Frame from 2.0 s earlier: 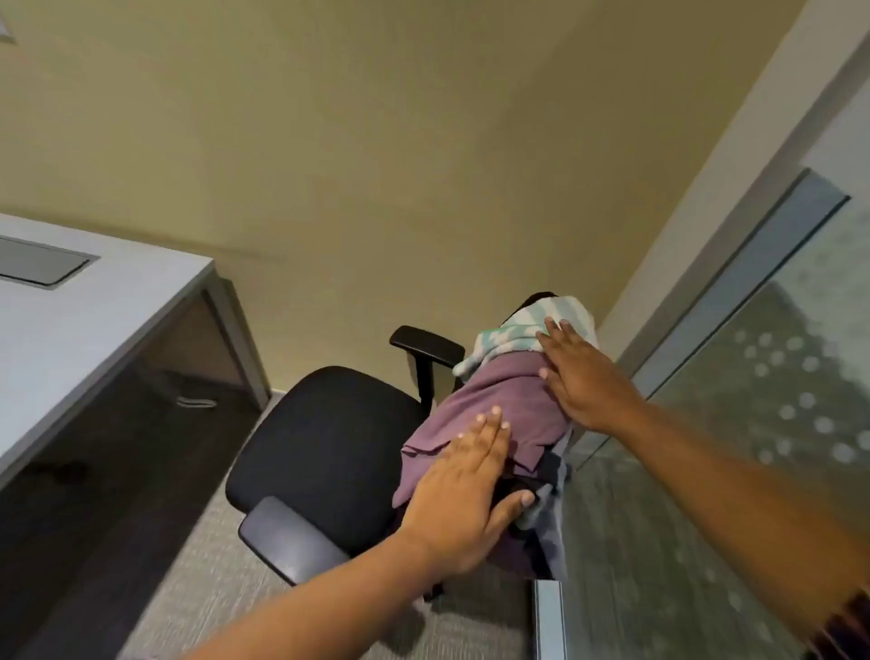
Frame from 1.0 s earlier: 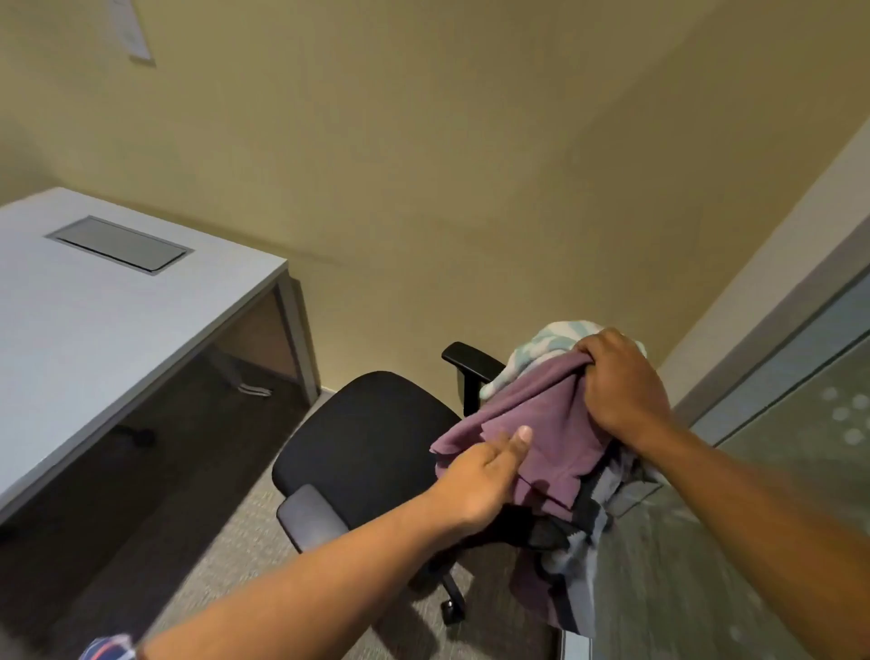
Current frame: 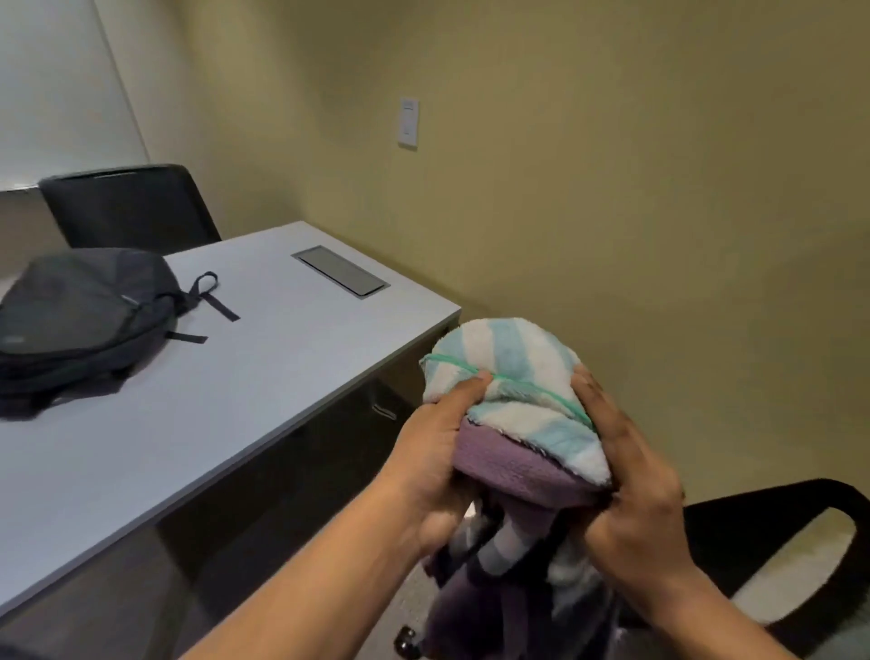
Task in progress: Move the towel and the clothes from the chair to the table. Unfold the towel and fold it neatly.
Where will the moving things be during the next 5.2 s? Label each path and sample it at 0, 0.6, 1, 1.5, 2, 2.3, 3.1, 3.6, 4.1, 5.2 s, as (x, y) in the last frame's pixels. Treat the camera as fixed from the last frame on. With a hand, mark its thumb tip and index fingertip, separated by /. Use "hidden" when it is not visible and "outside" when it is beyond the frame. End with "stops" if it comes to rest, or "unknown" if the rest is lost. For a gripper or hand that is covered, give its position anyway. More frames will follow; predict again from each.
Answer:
green and white striped towel: (514, 381) (178, 399) (130, 383) (144, 255) (188, 324) (196, 365) (62, 295) (109, 322) (154, 305) (9, 334)
purple sweater with grey stripes: (519, 531) (262, 510) (208, 491) (220, 346) (226, 393) (229, 375) (240, 415) (296, 394) (336, 359) (351, 355)
left hand: (496, 377)/(516, 384) (171, 512)/(99, 367) (96, 455)/(68, 363) (113, 287)/(96, 232) (170, 357)/(157, 318) (185, 414)/(174, 383) (22, 311)/(34, 294) (65, 328)/(70, 320) (120, 306)/(127, 303) outside
right hand: (577, 461)/(585, 373) (235, 443)/(199, 349) (158, 406)/(133, 340) (182, 270)/(145, 223) (221, 335)/(184, 310) (236, 384)/(205, 362) (191, 364)/(181, 338) (251, 355)/(243, 329) (258, 308)/(258, 294) (136, 268)/(98, 249)

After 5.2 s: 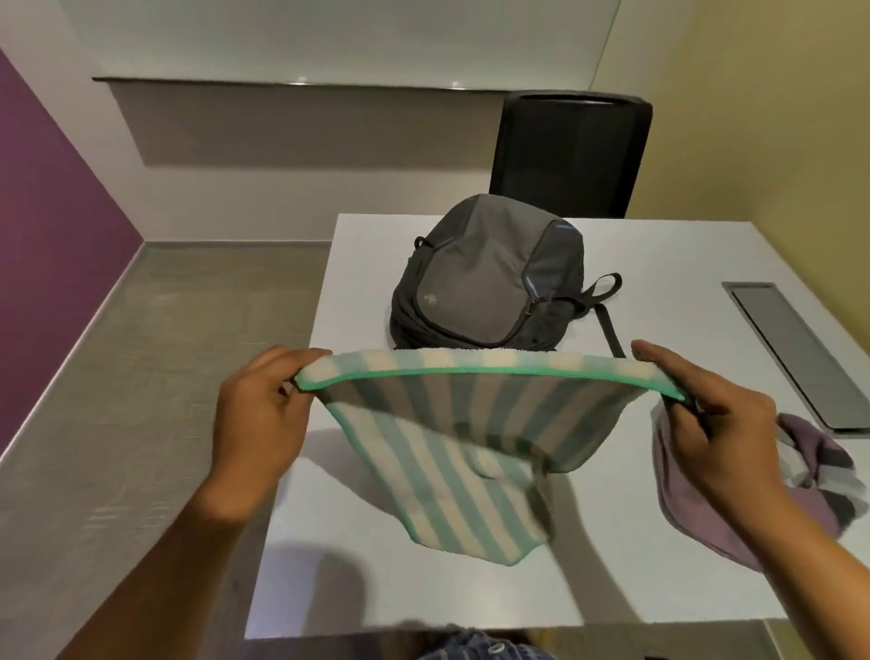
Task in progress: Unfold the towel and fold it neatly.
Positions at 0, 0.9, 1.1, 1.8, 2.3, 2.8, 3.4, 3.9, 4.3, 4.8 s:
green and white striped towel: (483, 435) (549, 408) (535, 468) (503, 497) (501, 485) (501, 488) (505, 492) (520, 494) stops
left hand: (306, 378)/(334, 356) (562, 235)/(574, 221) (575, 367)/(563, 330) (421, 523)/(389, 480) (385, 517)/(361, 506) (400, 482)/(400, 475) (352, 411)/(342, 419) (377, 479)/(323, 495) (361, 479)/(361, 474) (366, 418)/(369, 422)
right hand: (675, 399)/(643, 344) (683, 486)/(658, 487) (663, 552)/(663, 552) (539, 505)/(556, 454) (510, 504)/(520, 452) (381, 570)/(416, 555) (455, 609)/(466, 621) (497, 599)/(501, 594) (494, 589)/(505, 580) (502, 545)/(513, 564)

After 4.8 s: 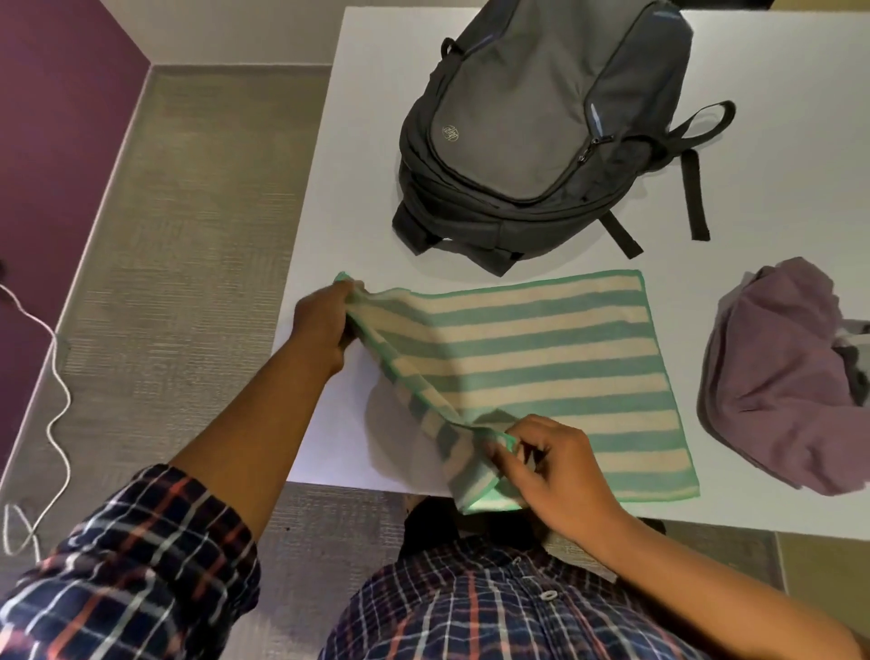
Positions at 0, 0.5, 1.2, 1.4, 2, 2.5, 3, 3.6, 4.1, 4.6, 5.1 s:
green and white striped towel: (530, 388) (588, 386) (622, 381) (605, 371) (567, 357) (573, 365) (555, 381) (553, 390) (544, 402) (536, 420) (527, 394)
left hand: (357, 285)/(361, 289) (534, 210)/(525, 235) (616, 333)/(609, 317) (599, 445)/(586, 412) (499, 452)/(520, 423) (503, 460)/(504, 452) (480, 489)/(484, 466) (472, 509)/(466, 473) (451, 492)/(474, 471) (453, 413)/(468, 408) (435, 345)/(443, 366)
right hand: (490, 441)/(502, 460) (617, 458)/(622, 475) (726, 472)/(749, 470) (680, 455)/(687, 434) (669, 433)/(655, 406) (680, 459)/(680, 446) (643, 504)/(631, 456) (604, 494)/(602, 458) (617, 509)/(581, 435) (620, 485)/(614, 465) (606, 384)/(601, 381)

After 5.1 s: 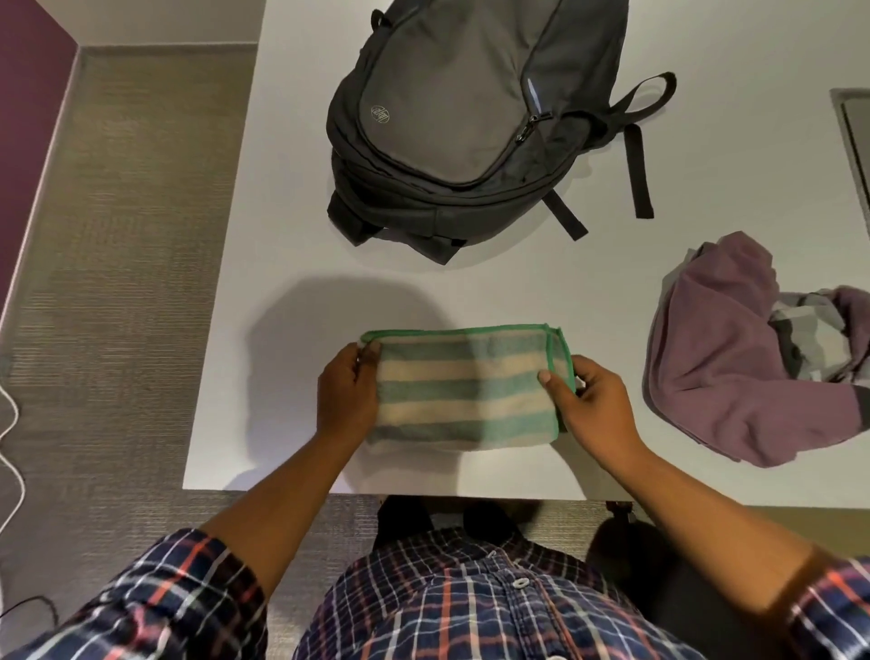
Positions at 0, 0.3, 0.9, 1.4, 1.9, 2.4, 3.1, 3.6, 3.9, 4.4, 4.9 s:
green and white striped towel: (466, 386) (463, 388) (467, 388) (461, 390) (444, 374) (496, 367) (501, 375) (342, 359) (277, 300) (282, 192) (290, 157)
left hand: (369, 341)/(380, 362) (387, 345)/(367, 329) (454, 406)/(428, 357) (402, 407)/(357, 370) (408, 383)/(383, 341) (506, 407)/(500, 365) (517, 407)/(505, 358) (357, 379)/(341, 336) (293, 315)/(274, 271) (296, 198)/(280, 159) (305, 163)/(290, 124)
right hand: (544, 372)/(541, 369) (533, 360)/(553, 333) (472, 399)/(505, 337) (469, 395)/(502, 336) (459, 376)/(481, 336) (516, 374)/(508, 371) (527, 388)/(540, 373) (454, 355)/(462, 309) (446, 338)/(466, 303) (442, 333)/(459, 298) (441, 332)/(456, 294)

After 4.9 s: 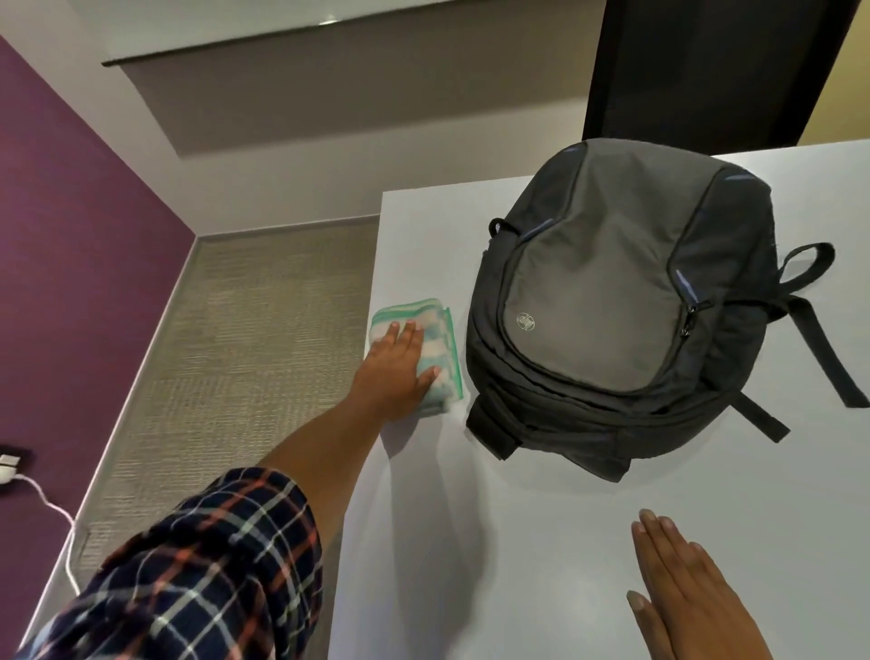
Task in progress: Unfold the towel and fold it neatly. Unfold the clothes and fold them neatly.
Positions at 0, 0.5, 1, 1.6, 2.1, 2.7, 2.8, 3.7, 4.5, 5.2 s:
left hand: (434, 366)/(417, 326) (514, 579)/(484, 505) outside/(674, 575) outside/(694, 576) outside outside outside unknown
right hand: (634, 584)/(636, 520) (667, 616)/(656, 547) outside outside outside outside outside unknown

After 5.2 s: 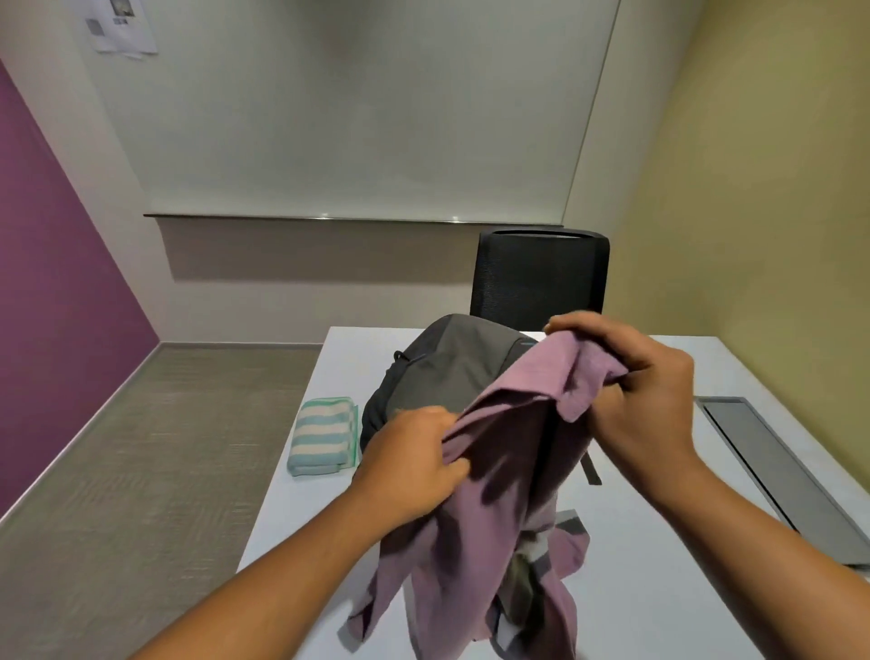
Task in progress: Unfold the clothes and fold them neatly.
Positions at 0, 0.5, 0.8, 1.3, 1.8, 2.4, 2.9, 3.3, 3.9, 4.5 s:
purple sweater with grey stripes: (496, 490) (519, 480) (541, 376) (518, 182) (468, 495) (485, 606) (496, 613) (493, 558) (480, 569) (473, 646)
left hand: (469, 453)/(457, 443) (393, 435)/(372, 414) (359, 208)/(347, 212) (297, 55)/outside (336, 540)/(331, 526) outside (330, 554)/(339, 562) (344, 464)/(345, 463) (411, 632)/(388, 579) outside/(349, 647)
right hand: (580, 370)/(557, 323) (639, 416)/(635, 368) (722, 250)/(719, 254) (812, 129)/(789, 120) (656, 597)/(666, 609) unknown

